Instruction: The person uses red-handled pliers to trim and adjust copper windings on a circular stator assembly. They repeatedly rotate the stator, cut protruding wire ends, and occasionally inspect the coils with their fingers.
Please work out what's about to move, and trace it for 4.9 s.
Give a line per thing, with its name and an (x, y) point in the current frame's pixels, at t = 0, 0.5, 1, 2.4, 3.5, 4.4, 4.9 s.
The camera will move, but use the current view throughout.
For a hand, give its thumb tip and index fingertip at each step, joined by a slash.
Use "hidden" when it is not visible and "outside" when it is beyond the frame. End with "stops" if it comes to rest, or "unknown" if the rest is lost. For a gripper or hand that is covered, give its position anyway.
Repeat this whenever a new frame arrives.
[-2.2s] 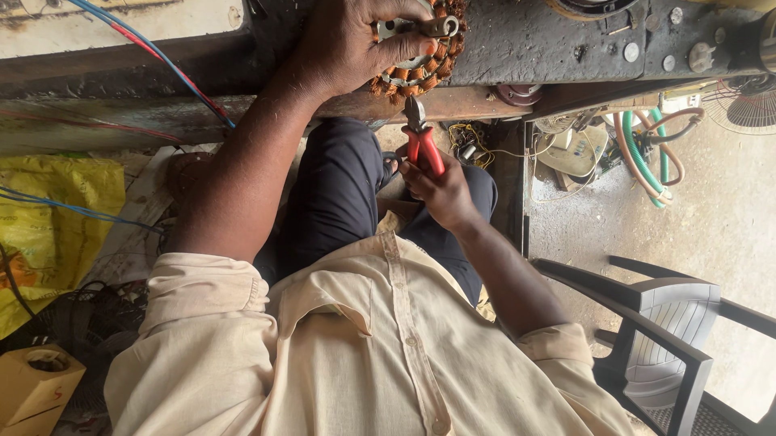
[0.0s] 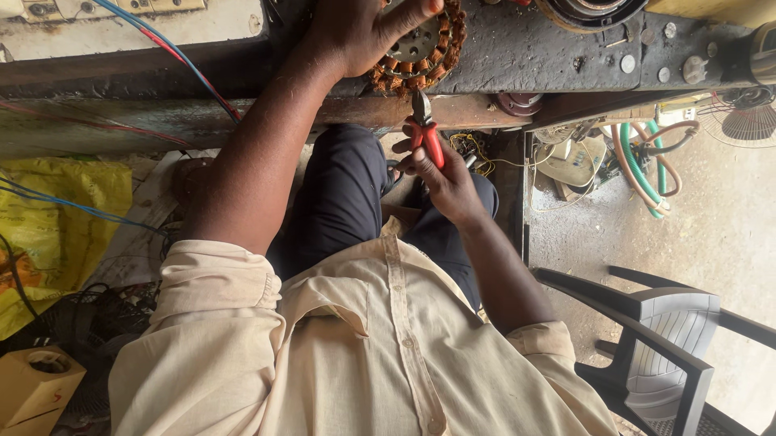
red-handled cutting pliers: (424, 130) (434, 132) (449, 134) (412, 137) (432, 149) stops
circular stator with copper windings: hidden (411, 39) (414, 41) (403, 52) (415, 60) (421, 59) (426, 59)
right hand: (417, 154)/(409, 130) (435, 160)/(424, 154) (455, 152)/(448, 155) (401, 141)/(407, 123) (420, 171)/(426, 152) (438, 170)/(429, 177) (428, 171)/(417, 165)

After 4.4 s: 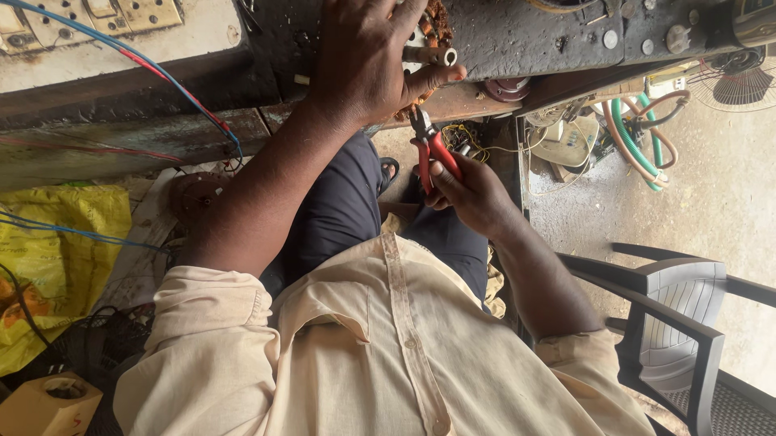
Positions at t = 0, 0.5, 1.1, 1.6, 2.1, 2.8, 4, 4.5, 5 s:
red-handled cutting pliers: (430, 147) (426, 149) (418, 153) (419, 154) (422, 148) (423, 146) (411, 145) (402, 146) (402, 145)
left hand: (456, 81)/outside (455, 87)/outside (450, 71)/outside (438, 55)/(422, 0) (431, 38)/(394, 25) (402, 20)/(409, 5) (410, 35)/(402, 20) (406, 28)/(372, 47) (409, 28)/(374, 48)
right hand: (434, 166)/(427, 173) (424, 168)/(413, 163) (405, 179)/(397, 157) (404, 175)/(397, 156) (418, 170)/(404, 148) (423, 169)/(416, 152) (404, 169)/(388, 168) (378, 166)/(382, 146) (378, 154)/(387, 134)

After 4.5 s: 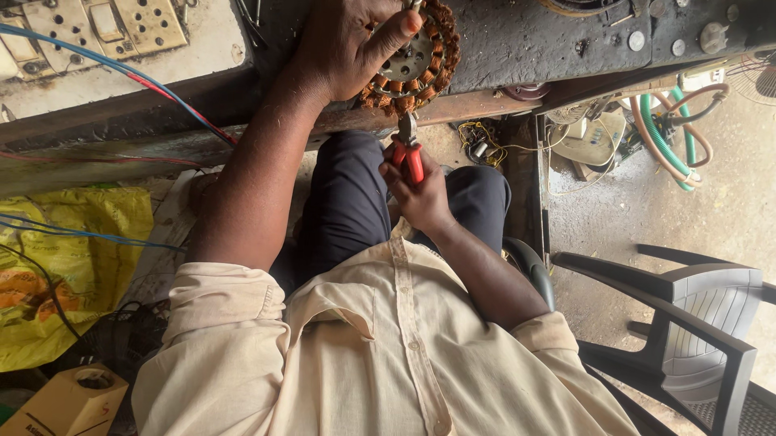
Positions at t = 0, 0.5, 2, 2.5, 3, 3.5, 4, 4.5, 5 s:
red-handled cutting pliers: (409, 149) (409, 148) (410, 135) (417, 182) (514, 84) (493, 35) (517, 45) stops
right hand: (384, 168)/(389, 149) (385, 156)/(394, 136) (400, 135)/(403, 121) (414, 198)/(414, 170) (503, 127)/(532, 82) (442, 107)/(458, 82) (478, 45)/(493, 10) (408, 118)/(414, 102) (416, 115)/(414, 107)

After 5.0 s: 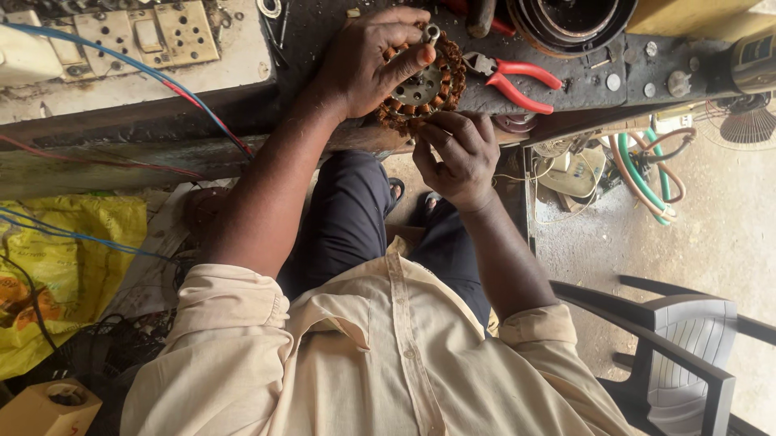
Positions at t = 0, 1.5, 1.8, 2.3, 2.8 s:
left hand: (432, 61)/(421, 42) (436, 61)/(424, 44) (436, 62)/(425, 40) (432, 59)/(420, 31) (434, 53)/(402, 49)
right hand: (422, 133)/(421, 125) (433, 141)/(440, 131) (429, 144)/(436, 133) (420, 148)/(432, 130) (417, 165)/(437, 131)

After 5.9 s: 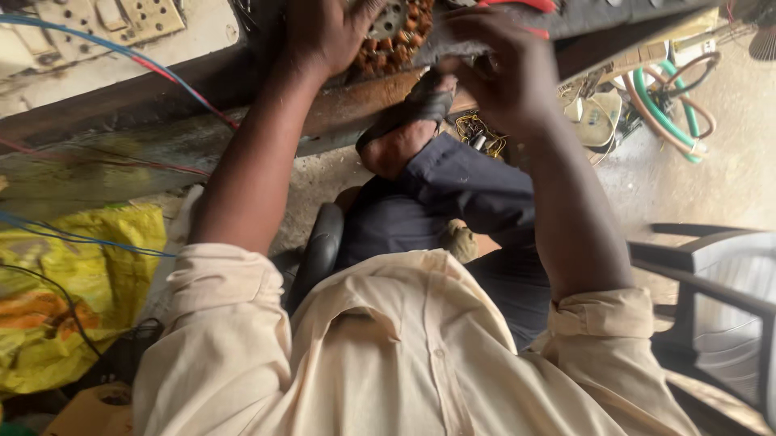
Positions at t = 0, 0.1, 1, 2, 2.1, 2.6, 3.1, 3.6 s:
red-handled cutting pliers: (515, 7) outside (505, 33) (439, 122) (439, 115) (440, 107) stops
right hand: (446, 72)/(453, 34) (481, 32)/outside (515, 55)/(521, 20) (435, 135)/(439, 119) (434, 128)/(437, 111) (430, 115)/(435, 97) (440, 104)/(438, 100) (442, 99)/(436, 106)

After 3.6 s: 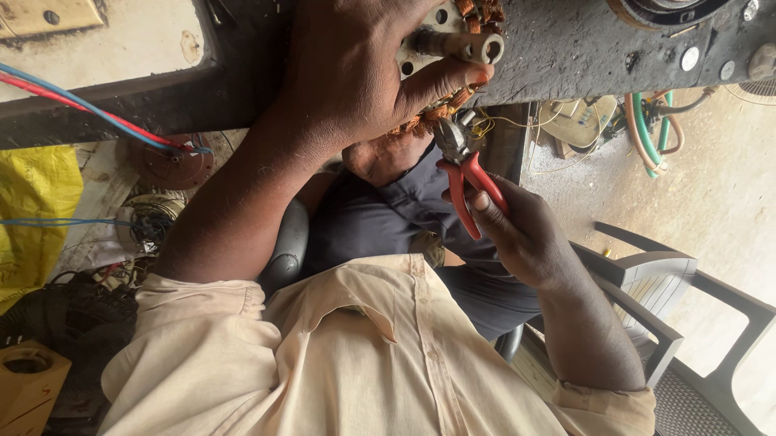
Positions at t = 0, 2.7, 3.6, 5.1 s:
red-handled cutting pliers: (463, 171) (439, 158) (443, 167) (430, 150)
right hand: (476, 199)/(459, 177) (417, 148)/(429, 134) (431, 189)/(429, 155) (408, 131)/(421, 118)

